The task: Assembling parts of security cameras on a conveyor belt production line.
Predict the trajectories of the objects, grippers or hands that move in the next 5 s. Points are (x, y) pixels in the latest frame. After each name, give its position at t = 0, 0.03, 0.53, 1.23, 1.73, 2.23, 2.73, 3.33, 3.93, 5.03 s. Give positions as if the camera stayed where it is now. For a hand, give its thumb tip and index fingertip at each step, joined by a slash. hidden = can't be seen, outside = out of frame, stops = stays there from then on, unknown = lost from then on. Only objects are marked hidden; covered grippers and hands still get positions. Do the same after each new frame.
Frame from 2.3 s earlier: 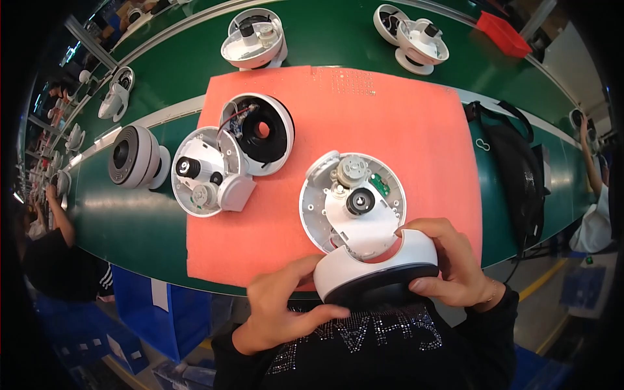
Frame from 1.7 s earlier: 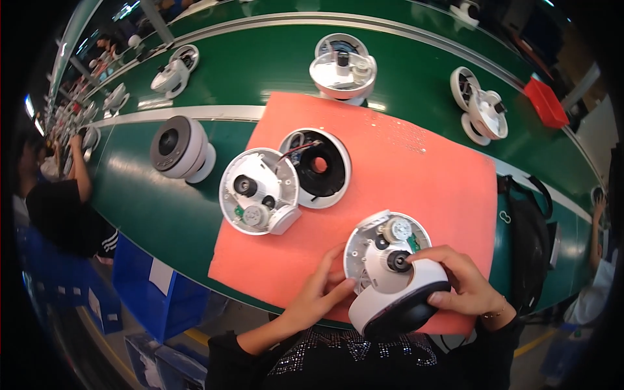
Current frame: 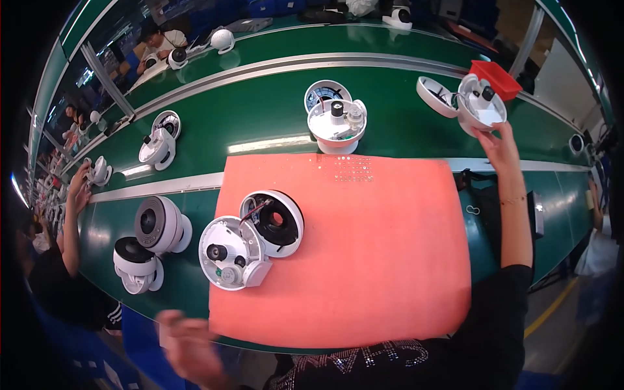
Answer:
white dome security camera with black face: (475, 102) (476, 102) (401, 237) (402, 278) (419, 255) (404, 273) (407, 268) (401, 269) (445, 214) (432, 77)
left hand: (162, 340)/(164, 315) (193, 352)/(213, 315) (314, 281)/(364, 267) (339, 332)/(347, 287) (362, 264)/(369, 233) (382, 308)/(356, 280) (378, 285)/(345, 269) (373, 284)/(340, 269) (402, 281)/(400, 189) (332, 114)/(344, 109)
right hand: (492, 125)/(491, 114) (498, 125)/(496, 113) (454, 224)/(433, 180) (391, 377)/(383, 382) (457, 251)/(445, 228) (432, 296)/(446, 275) (424, 257)/(433, 260) (426, 310)/(404, 289) (426, 269)/(443, 197) (408, 93)/(385, 100)

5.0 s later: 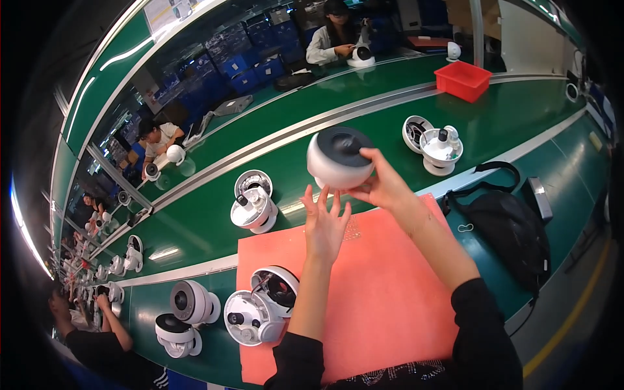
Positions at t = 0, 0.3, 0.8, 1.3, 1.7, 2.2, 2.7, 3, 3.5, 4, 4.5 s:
white dome security camera with black face: (340, 159) (363, 160) (374, 160) stops
white dome security camera with black face: (437, 146) (437, 146) (449, 129) (356, 250) (348, 297) (367, 287) (376, 310) (372, 310) (368, 309) (368, 307) (359, 310)
left hand: (299, 198)/(316, 183) (328, 218)/(335, 212) (326, 219)/(348, 213) (307, 282)/(360, 273) (308, 340)/(323, 304) (338, 338)/(338, 304) (352, 330)/(354, 314) (358, 352)/(358, 324) (364, 341)/(347, 324) (362, 328)/(333, 323) (358, 329)/(328, 326)
right hand: (364, 150)/(352, 159) (376, 149)/(380, 157) (460, 134)/(462, 129) (422, 220)/(407, 211) (412, 285)/(418, 253) (411, 324)/(411, 290) (423, 321)/(418, 281) (421, 330)/(409, 285) (403, 312)/(402, 290) (394, 285)/(413, 288) (390, 323)/(382, 298)

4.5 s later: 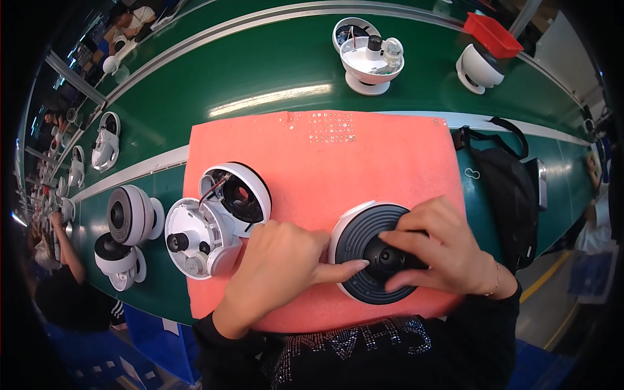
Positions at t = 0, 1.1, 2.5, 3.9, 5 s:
white dome security camera with black face: (375, 253) (393, 197) (438, 57) stops
white dome security camera with black face: (370, 58) (370, 58) (434, 46) (401, 218) (395, 214)
left hand: (349, 269)/(309, 259) (294, 230)/(270, 120) (286, 135)/(337, 127) (367, 244)/(359, 220) (377, 226)/(331, 226)
right hand: (398, 271)/(398, 235) (371, 252)/(417, 86) (475, 69)/(452, 62) (443, 223)/(434, 180) (420, 182)/(435, 191)

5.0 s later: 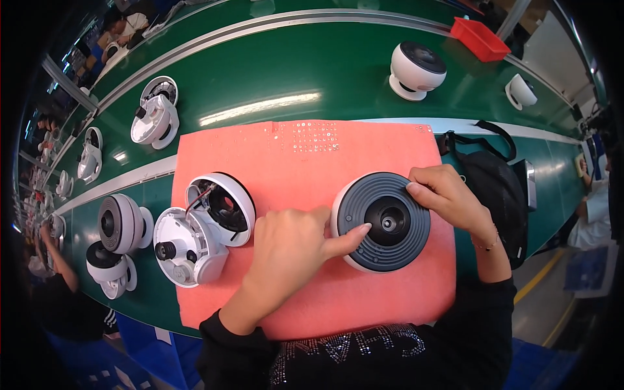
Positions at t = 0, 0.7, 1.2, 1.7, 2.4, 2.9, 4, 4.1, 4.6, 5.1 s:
white dome security camera with black face: (381, 221) (381, 227) (378, 220) (376, 194) (309, 72) (371, 55) (433, 72) stops
white dome security camera with black face: (156, 117) (156, 117) (156, 117) (156, 117) (156, 117) (156, 117) (376, 72) (398, 87) (394, 254) (388, 267)
left hand: (363, 234)/(317, 236) (360, 247)/(319, 245) (364, 240)/(317, 243) (377, 247)/(344, 167) (241, 103)/(278, 65) (279, 80)/(243, 104) (295, 67)/(296, 65) (308, 67)/(322, 70) (408, 235)/(405, 237) (365, 326)/(343, 290)
right hand: (405, 190)/(421, 197) (410, 205)/(419, 207) (406, 203)/(417, 169) (394, 228)/(398, 153) (318, 143)/(366, 32) (395, 56)/(379, 56) (434, 134)/(434, 132) (458, 164)/(461, 165) (436, 265)/(429, 219) (431, 308)/(427, 283)

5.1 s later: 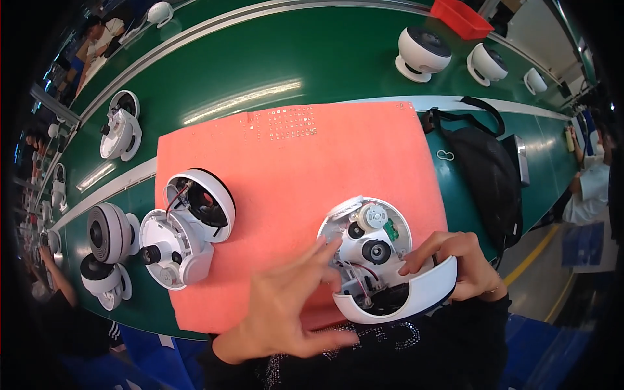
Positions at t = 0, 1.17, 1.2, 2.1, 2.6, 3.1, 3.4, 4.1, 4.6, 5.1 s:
white dome security camera with black face: (378, 258) (387, 249) (387, 248) (384, 244) (393, 249) (379, 252) (381, 250) (377, 239) (374, 235) (382, 235)
left hand: (354, 323)/(330, 287) (369, 287)/(346, 251) (368, 284)/(345, 251) (368, 274)/(342, 239) (371, 294)/(350, 256) (364, 300)/(348, 267) (375, 298)/(348, 267) (367, 270)/(328, 257) (355, 271)/(312, 262) (375, 253)/(337, 207)
right hand: (425, 302)/(420, 275) (438, 249)/(421, 209) (437, 244)/(418, 205) (414, 288)/(418, 189) (418, 303)/(435, 215) (441, 289)/(439, 244) (431, 249)/(427, 223) (403, 203)/(406, 202) (403, 258)/(376, 216) (396, 202)/(408, 199)

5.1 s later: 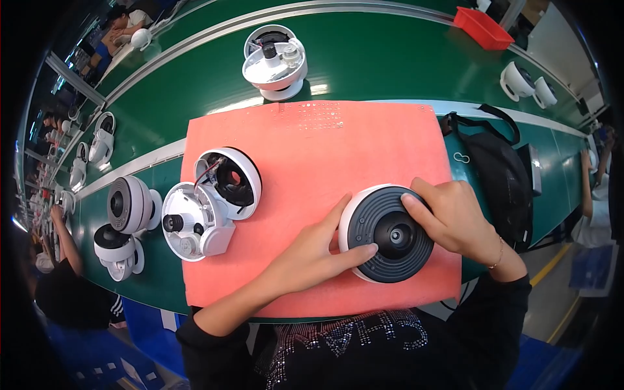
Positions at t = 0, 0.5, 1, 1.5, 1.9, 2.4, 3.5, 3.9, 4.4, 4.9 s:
white dome security camera with black face: (387, 234) (386, 235) (382, 215) (289, 80) (251, 42) (261, 42) (301, 56) (299, 65) (296, 55) (322, 37)
left hand: (376, 250)/(351, 199) (378, 253)/(354, 198) (378, 273)/(342, 194) (248, 161)/(221, 83) (181, 101)/(212, 38) (192, 82)/(224, 44) (241, 65)/(248, 66) (248, 68)/(274, 67) (249, 69)/(288, 55) (322, 70)/(298, 47)
right hand: (407, 203)/(422, 202) (403, 202)/(422, 209) (392, 248)/(402, 164) (359, 153)/(366, 15) (271, 133)/outside (279, 114)/(322, 6) (325, 39)/(312, 48) (307, 58)/(321, 31) (315, 92)/(341, 21) (334, 76)/(362, 22)

